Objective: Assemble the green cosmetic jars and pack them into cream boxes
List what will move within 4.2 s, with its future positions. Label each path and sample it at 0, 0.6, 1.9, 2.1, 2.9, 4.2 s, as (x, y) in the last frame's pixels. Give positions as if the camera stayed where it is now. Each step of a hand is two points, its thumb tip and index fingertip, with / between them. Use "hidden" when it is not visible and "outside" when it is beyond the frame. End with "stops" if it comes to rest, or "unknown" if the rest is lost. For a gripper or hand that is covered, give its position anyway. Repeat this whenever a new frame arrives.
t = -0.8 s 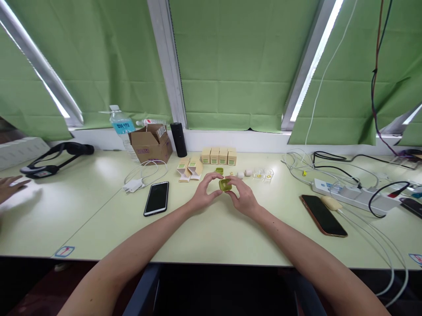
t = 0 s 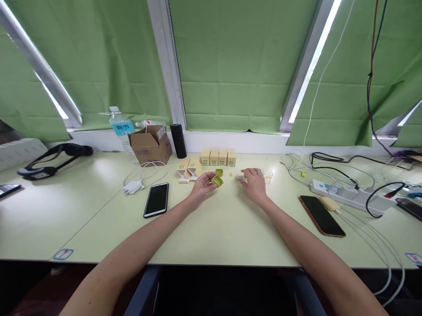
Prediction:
small white jar insert: (240, 176) (235, 172) (227, 183) (227, 183) (222, 182) (222, 186)
left hand: (219, 185)/(215, 176) (217, 180)/(217, 173) (222, 184)/(223, 177) (223, 186)/(224, 178) (223, 182)/(222, 175) (228, 190)/(227, 178)
right hand: (242, 181)/(239, 173) (235, 174)/(235, 171) (224, 183)/(223, 181) (225, 182)/(223, 182) (224, 188)/(223, 178) (225, 189)/(220, 178)

